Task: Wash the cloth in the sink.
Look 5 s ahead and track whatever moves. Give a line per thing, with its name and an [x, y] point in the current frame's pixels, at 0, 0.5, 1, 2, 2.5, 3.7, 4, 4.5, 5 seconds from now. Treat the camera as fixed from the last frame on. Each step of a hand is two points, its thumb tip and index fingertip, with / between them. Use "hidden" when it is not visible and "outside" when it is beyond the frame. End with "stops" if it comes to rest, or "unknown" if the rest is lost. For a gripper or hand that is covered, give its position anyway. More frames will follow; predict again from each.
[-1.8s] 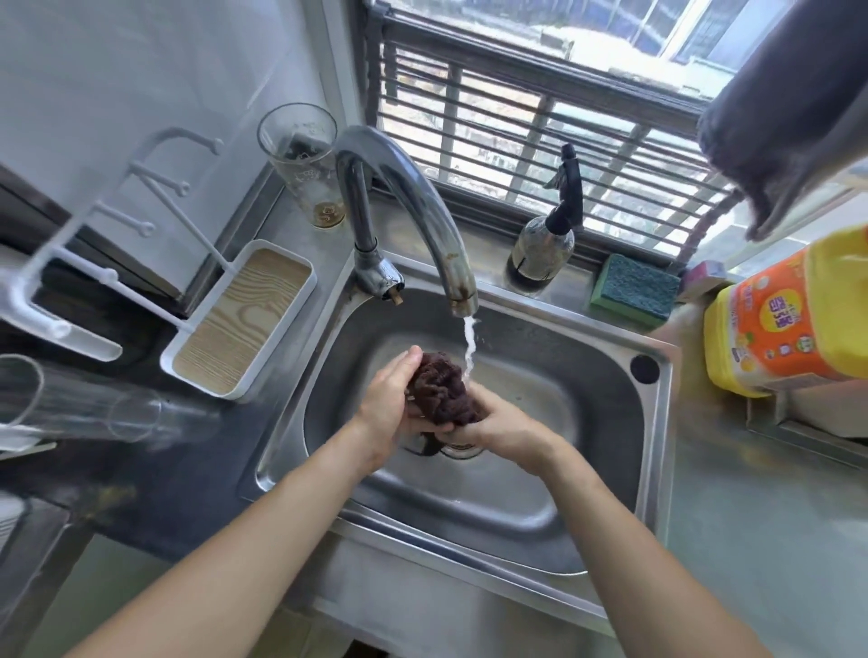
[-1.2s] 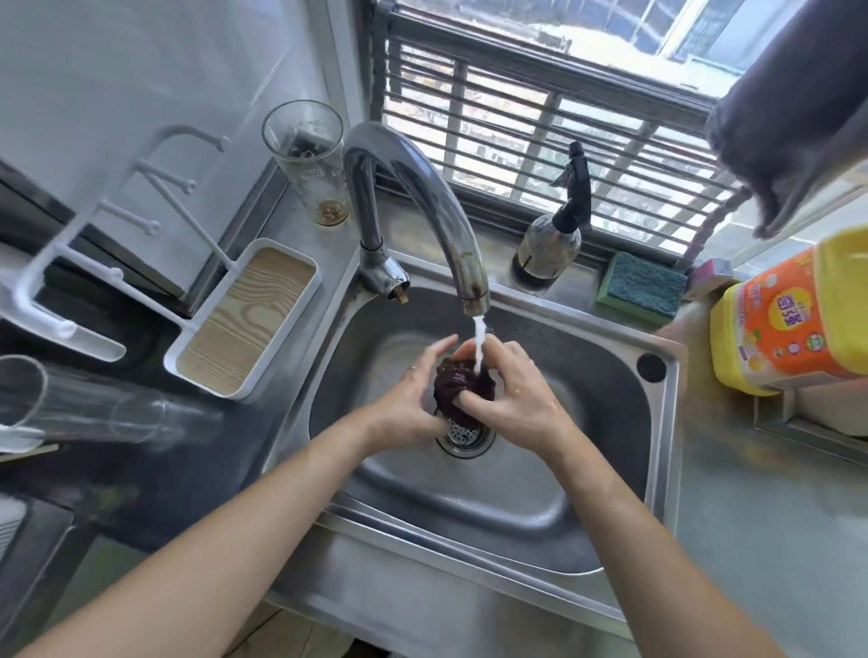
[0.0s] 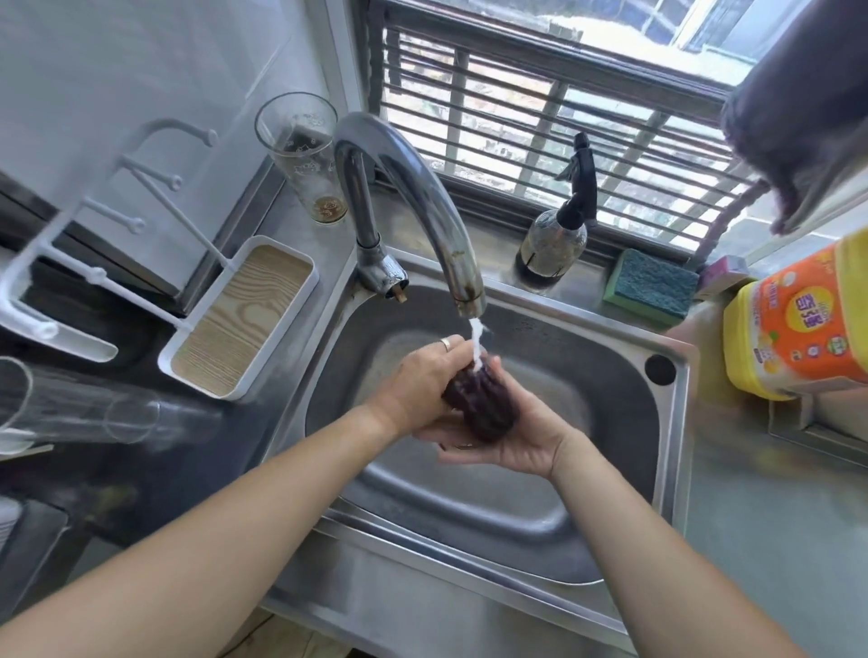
dark brown cloth: [481, 400] [462, 417] [456, 400] [453, 396] [457, 390] [474, 392] [470, 398] [457, 384] [451, 384]
left hand: [466, 384]/[476, 362] [453, 432]/[436, 429] [459, 384]/[463, 392] [449, 357]/[471, 379] [446, 395]/[428, 351] [470, 379]/[468, 380] [414, 333]/[432, 347] [385, 253]/[426, 284] [383, 251]/[425, 284]
right hand: [478, 363]/[431, 395] [457, 438]/[463, 428] [452, 398]/[456, 377] [453, 359]/[457, 375] [493, 376]/[478, 367] [485, 360]/[458, 378] [471, 357]/[453, 376] [490, 338]/[445, 346] [473, 341]/[453, 339]

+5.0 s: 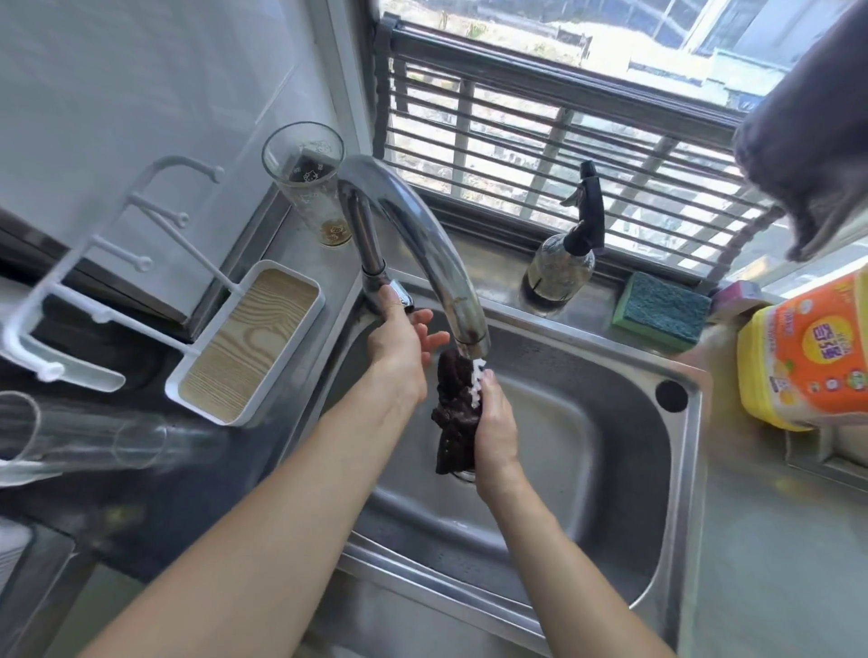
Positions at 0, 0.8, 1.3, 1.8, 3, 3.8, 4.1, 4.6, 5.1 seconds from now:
dark brown cloth: [457, 411] [489, 384] [448, 393] [449, 402] [445, 437] [456, 433] [457, 444] [451, 448] [459, 441]
left hand: [389, 279]/[430, 311] [449, 419]/[455, 405] [451, 424]/[451, 372] [451, 439]/[444, 411] [445, 460]/[435, 435] [471, 450]/[444, 461] [458, 453]/[443, 455] [433, 441]/[441, 421] [477, 457]/[451, 464]
right hand: [480, 367]/[459, 365] [524, 361]/[519, 354] [457, 412]/[457, 373] [482, 395]/[466, 388] [449, 458]/[455, 443] [465, 443]/[470, 432] [448, 472]/[454, 450] [441, 491]/[459, 484] [474, 444]/[478, 438]

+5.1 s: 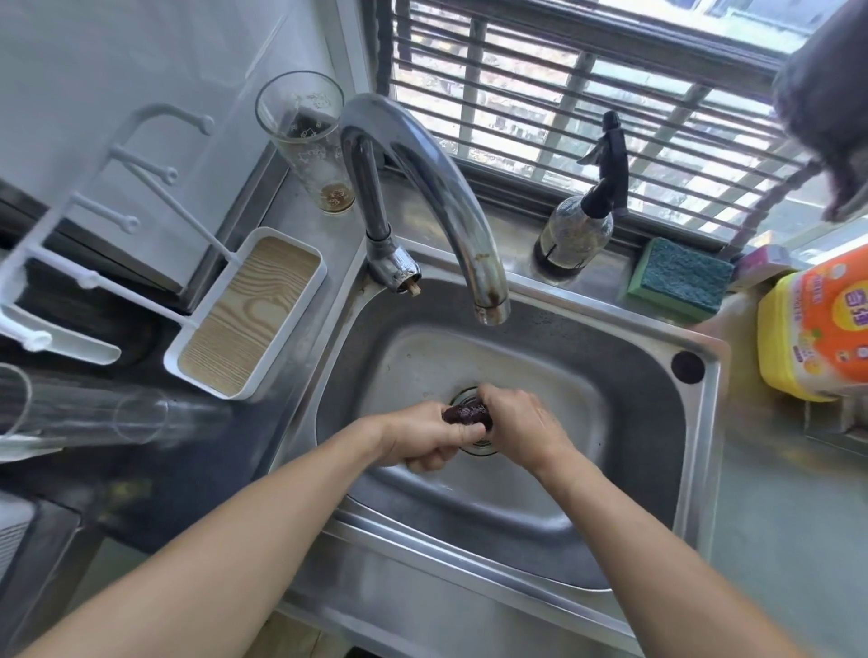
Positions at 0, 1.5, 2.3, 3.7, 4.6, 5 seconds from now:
dark brown cloth: [468, 414] [476, 416] [458, 439] [490, 398] [519, 411] [513, 419]
left hand: [487, 430]/[460, 437] [485, 420]/[466, 444] [433, 419]/[439, 414] [441, 415]/[434, 386] [502, 358]/[519, 370] [539, 380]/[488, 369]
right hand: [482, 417]/[487, 411] [485, 417]/[490, 402] [451, 489]/[470, 482] [529, 376]/[509, 393] [535, 393]/[532, 411] [542, 403]/[553, 394]

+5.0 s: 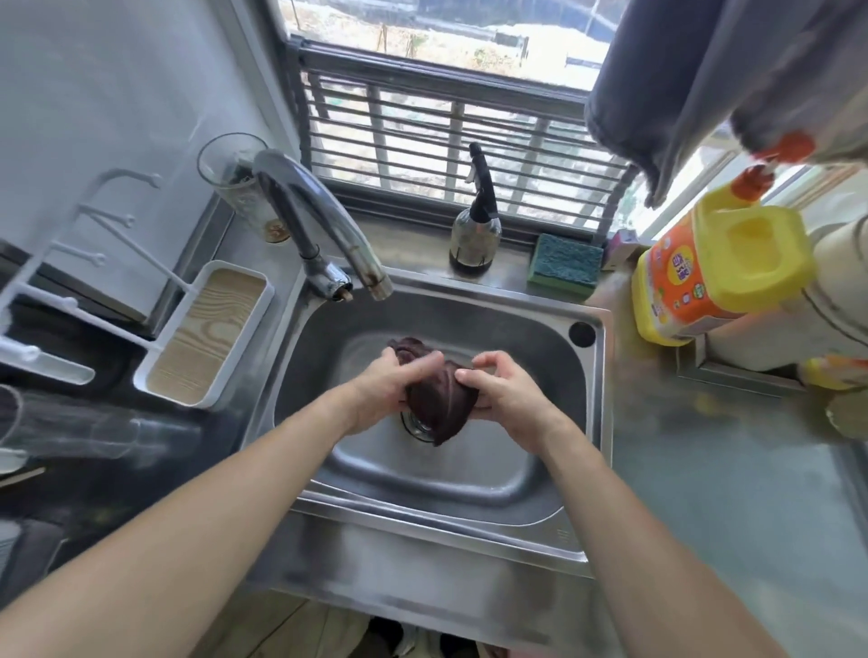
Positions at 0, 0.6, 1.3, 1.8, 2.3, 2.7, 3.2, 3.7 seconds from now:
dark brown cloth: [437, 393] [431, 414] [418, 400] [411, 389] [440, 375] [446, 379] [447, 418] [669, 419]
left hand: [447, 355]/[418, 360] [374, 347]/[373, 350] [356, 383]/[356, 382] [413, 346]/[423, 383] [403, 364]/[422, 359] [410, 364]/[446, 380] [417, 407]/[428, 409] [617, 440]/[596, 413]
right hand: [456, 375]/[466, 368] [503, 367]/[506, 353] [477, 380]/[482, 384] [405, 369]/[395, 378] [463, 387]/[455, 383] [472, 367]/[452, 386] [467, 410]/[471, 412] [703, 448]/[730, 436]

